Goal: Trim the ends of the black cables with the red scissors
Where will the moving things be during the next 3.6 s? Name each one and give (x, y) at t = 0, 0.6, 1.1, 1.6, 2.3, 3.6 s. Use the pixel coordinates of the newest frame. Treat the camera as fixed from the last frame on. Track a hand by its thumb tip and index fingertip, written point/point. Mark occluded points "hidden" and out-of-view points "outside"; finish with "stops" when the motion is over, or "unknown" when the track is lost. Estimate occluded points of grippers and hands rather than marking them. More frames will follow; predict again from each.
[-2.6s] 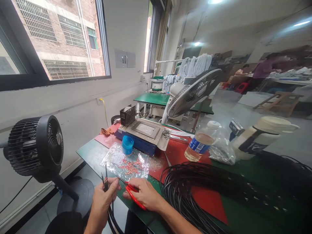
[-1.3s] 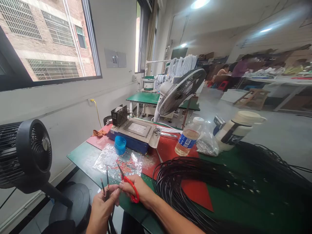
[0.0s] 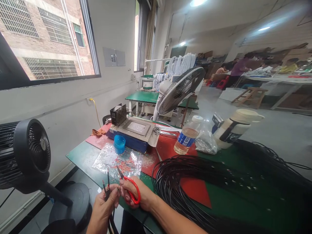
right hand: (120, 179)/(123, 196) (119, 181)/(122, 196) (118, 183)/(122, 196) (119, 180)/(123, 198) (120, 181)/(122, 198) (119, 186)/(122, 201)

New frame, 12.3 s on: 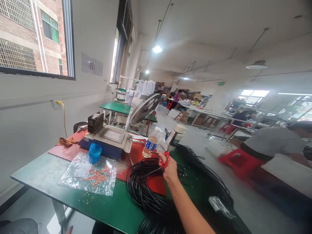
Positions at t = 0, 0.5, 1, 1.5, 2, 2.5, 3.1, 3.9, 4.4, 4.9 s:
red scissors: (163, 158) (131, 185) (103, 207) (109, 191) (106, 206) (109, 196) (113, 185) (112, 189) (112, 191) (111, 192)
small bunch of black cables: hidden outside outside (84, 225) (76, 223) (76, 217) (85, 212) (93, 215) stops
right hand: (157, 151)/(159, 158) (125, 186)/(123, 187) (96, 217)/(96, 220) (103, 194)/(100, 201) (98, 215)/(110, 209) unknown

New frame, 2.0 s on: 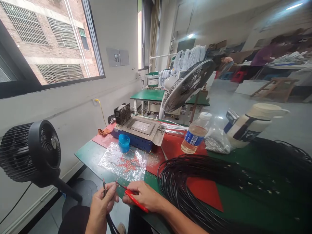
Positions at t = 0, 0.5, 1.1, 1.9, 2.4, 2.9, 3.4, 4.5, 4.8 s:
red scissors: (131, 195) (133, 187) (137, 178) (136, 182) (135, 183) (134, 184) stops
small bunch of black cables: (105, 200) (105, 196) (112, 194) (118, 199) (120, 199) (118, 200) stops
left hand: (115, 182)/(118, 185) (117, 180)/(118, 183) (121, 183)/(123, 183) (126, 186)/(128, 193) (126, 189)/(128, 193) (124, 187)/(125, 190) (125, 187)/(126, 189) (125, 189)/(128, 196) (126, 191)/(129, 196)

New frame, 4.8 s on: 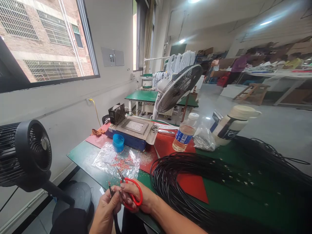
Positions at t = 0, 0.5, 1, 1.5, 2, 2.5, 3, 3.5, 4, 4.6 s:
red scissors: (128, 185) (129, 179) (120, 188) (119, 189) (119, 188) (119, 189) (125, 185) stops
small bunch of black cables: (112, 201) (108, 199) (100, 201) (98, 201) (96, 200) (98, 200) (105, 201) stops
left hand: (120, 189)/(123, 195) (114, 186)/(115, 185) (106, 185)/(107, 187) (105, 187)/(106, 186) (101, 186)/(104, 188) (105, 187)/(107, 189) (113, 191)/(114, 189) (117, 192)/(117, 191) (115, 191)/(114, 189) (116, 191)/(116, 191)
right hand: (121, 184)/(124, 199) (120, 180)/(124, 191) (121, 188)/(124, 186) (120, 184)/(124, 188) (116, 189)/(121, 186) (121, 184)/(125, 190) (117, 187)/(121, 193) (116, 188)/(122, 195) (116, 192)/(121, 198) (117, 186)/(121, 198)

